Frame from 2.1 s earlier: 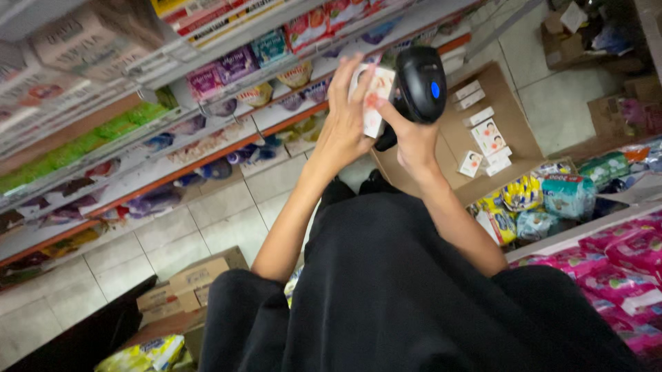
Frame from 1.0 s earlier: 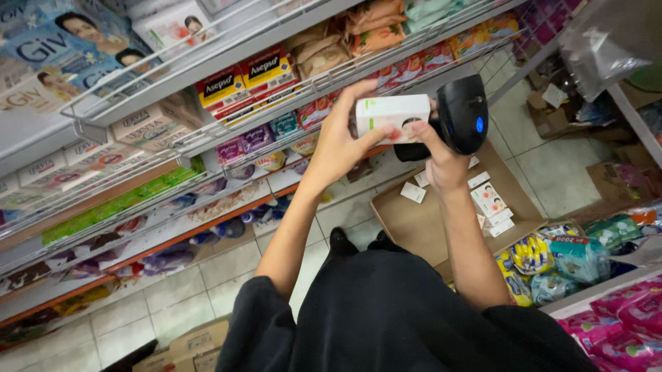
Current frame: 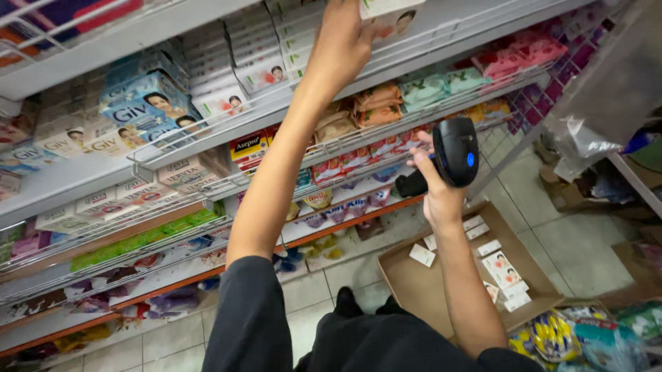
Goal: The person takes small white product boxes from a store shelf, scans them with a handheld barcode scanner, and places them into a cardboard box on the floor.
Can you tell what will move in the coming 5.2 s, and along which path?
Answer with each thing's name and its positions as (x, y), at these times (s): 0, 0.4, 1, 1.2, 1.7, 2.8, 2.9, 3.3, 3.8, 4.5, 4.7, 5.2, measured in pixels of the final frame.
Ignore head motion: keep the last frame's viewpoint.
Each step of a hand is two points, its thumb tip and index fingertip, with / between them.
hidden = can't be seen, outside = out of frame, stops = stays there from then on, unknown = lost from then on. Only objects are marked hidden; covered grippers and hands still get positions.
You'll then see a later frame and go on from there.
black handheld barcode scanner: (455, 152) (461, 149) (450, 149) (450, 152) (485, 276) (517, 353) (513, 350) (513, 312) (456, 306) (435, 235) (447, 217) (482, 189)
small white soap box: (393, 14) (376, 30) (373, 21) (375, 19) hidden hidden hidden hidden hidden hidden hidden (407, 70)
small white soap box: (490, 292) (490, 292) (490, 292) (490, 292) (490, 292) (496, 287) (499, 288) (486, 275) (433, 265) (406, 258) (405, 236) (419, 132)
left hand: (379, 29)/outside (355, 35)/(361, 9) (352, 28)/outside (359, 24)/outside (471, 238)/(479, 229) (490, 305)/(493, 277) (496, 304)/(499, 271) (481, 299)/(482, 258) (420, 284)/(438, 247) (402, 281)/(408, 226) (404, 253)/(387, 210) (400, 155)/(400, 125)
right hand: (418, 157)/(431, 135) (426, 156)/(437, 145) (420, 156)/(429, 145) (421, 159)/(430, 148) (462, 276)/(466, 272) (503, 347)/(509, 354) (499, 345)/(502, 348) (503, 321)/(511, 315) (465, 326)/(460, 299) (414, 246)/(423, 230) (422, 228)/(431, 218) (448, 194)/(458, 184)

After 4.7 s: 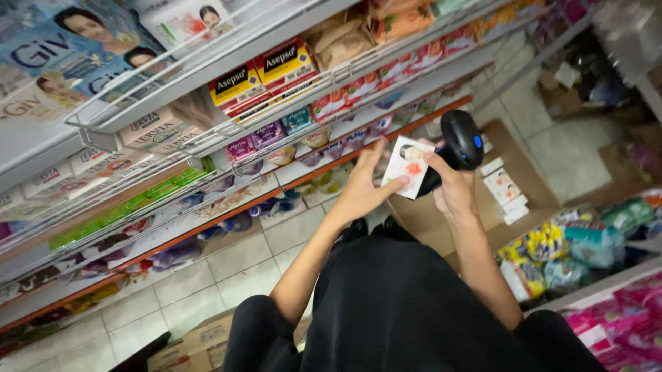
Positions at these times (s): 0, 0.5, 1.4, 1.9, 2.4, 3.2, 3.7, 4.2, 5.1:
black handheld barcode scanner: (461, 141) (521, 95) (502, 86) (479, 146) (537, 254) (506, 266) (492, 270) (516, 260) (439, 269)
small white soap box: (408, 167) outside outside outside hidden hidden hidden hidden hidden
small white soap box: (433, 190) (433, 190) (433, 190) (433, 190) (433, 190) (433, 190) (453, 197) (515, 233) (416, 250)
left hand: (407, 189)/(385, 136) (410, 43)/outside outside (485, 77)/(489, 54) (452, 208)/(456, 202) (425, 210)/(425, 204) (425, 209)/(426, 208) (471, 241)/(472, 245) (401, 247)/(407, 248)
right hand: (429, 156)/(440, 143) (471, 107)/(486, 92) (462, 99)/(473, 83) (454, 158)/(464, 142) (511, 258)/(519, 254) (494, 269)/(499, 268) (480, 272)/(485, 271) (498, 256)/(501, 256) (442, 283)/(450, 263)

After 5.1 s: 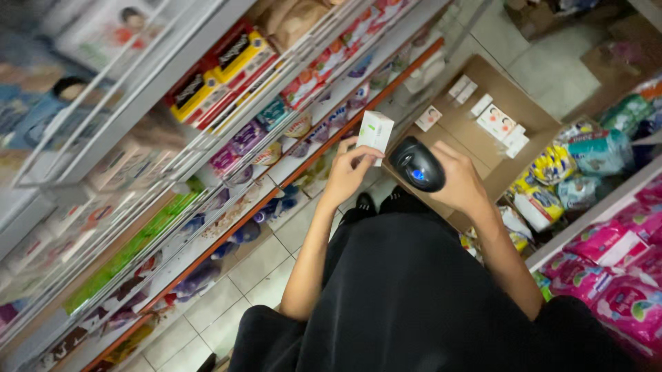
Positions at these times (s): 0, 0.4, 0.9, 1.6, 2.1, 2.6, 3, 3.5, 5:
black handheld barcode scanner: (417, 164) (395, 119) (362, 119) outside outside outside outside (493, 141) (554, 152)
small white soap box: (374, 136) (350, 161) (341, 163) (355, 9) outside outside outside hidden hidden
left hand: (371, 157)/(378, 155) (323, 174)/(335, 167) (332, 168)/(325, 132) (337, 43)/outside outside outside outside (460, 96)/(464, 90) (488, 118)/(490, 114)
right hand: (425, 178)/(426, 153) (381, 145)/(379, 125) (347, 156)/(353, 121) (383, 34)/outside outside outside (383, 9)/outside (476, 152)/(480, 155) (540, 154)/(544, 155)

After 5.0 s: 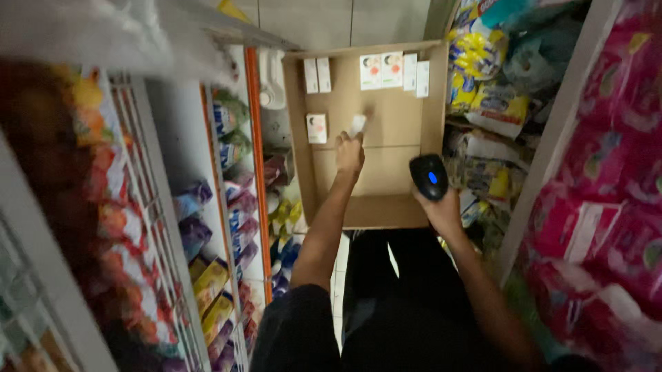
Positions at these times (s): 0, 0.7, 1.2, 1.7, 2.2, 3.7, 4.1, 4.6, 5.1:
black handheld barcode scanner: (429, 177) (399, 212) (311, 321) (298, 358) (266, 361) outside (147, 308) outside (26, 193)
small white soap box: (357, 125) (342, 244) (286, 293) (278, 312) (247, 336) outside outside outside outside
left hand: (358, 146)/(359, 139) (334, 245)/(314, 225) (269, 300)/(264, 268) (249, 318)/(250, 292) (244, 349)/(196, 333) outside unknown
right hand: (416, 192)/(423, 183) (384, 233)/(382, 213) (327, 333)/(312, 316) (322, 364)/(293, 352) (289, 368)/(263, 360) outside (128, 327)/(105, 300) outside (41, 241)/(2, 219)

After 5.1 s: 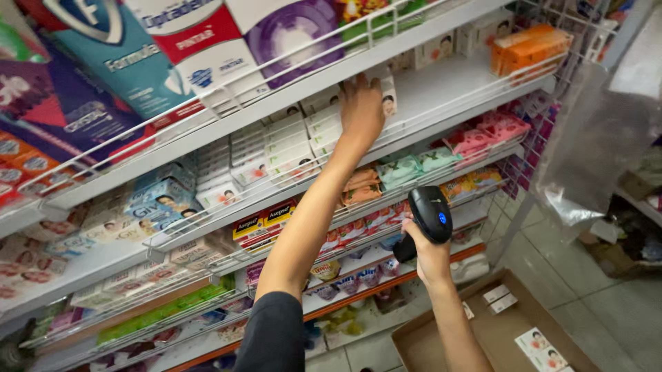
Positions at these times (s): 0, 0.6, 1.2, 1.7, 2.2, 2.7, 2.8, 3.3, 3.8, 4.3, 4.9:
black handheld barcode scanner: (430, 214) (535, 370) outside outside outside outside outside outside outside outside outside
small white soap box: outside outside outside (537, 364) outside outside outside outside outside (380, 367) (375, 370)
left hand: (375, 101)/(377, 81) (483, 314)/(489, 310) outside/(527, 365) outside/(553, 360) outside outside outside outside outside/(413, 366) outside/(375, 353) outside/(378, 366)
right hand: (406, 223)/(411, 209) (507, 369)/(518, 362) outside outside outside outside outside outside outside outside outside

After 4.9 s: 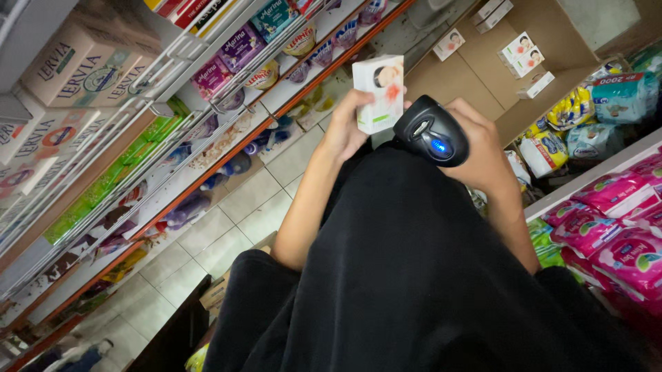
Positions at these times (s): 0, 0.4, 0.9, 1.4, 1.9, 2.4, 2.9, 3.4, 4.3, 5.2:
black handheld barcode scanner: (431, 132) (444, 136) (434, 150) (432, 165) (458, 91) (470, 73) outside outside (555, 67) (554, 111)
small white soap box: (379, 94) (378, 108) (375, 109) (376, 109) (400, 124) (409, 93) hidden hidden hidden hidden
left hand: (371, 96)/(393, 75) (369, 86)/(384, 89) (365, 86)/(380, 88) (367, 86)/(382, 86) (404, 127)/(399, 81) (401, 103)/(401, 72) unknown
right hand: (433, 151)/(433, 116) (445, 154)/(448, 123) (440, 174)/(435, 136) (436, 186)/(434, 151) (422, 111)/(437, 90) (433, 95)/(447, 75) (498, 7)/outside outside (533, 77)/(539, 74) (546, 105)/(556, 107)

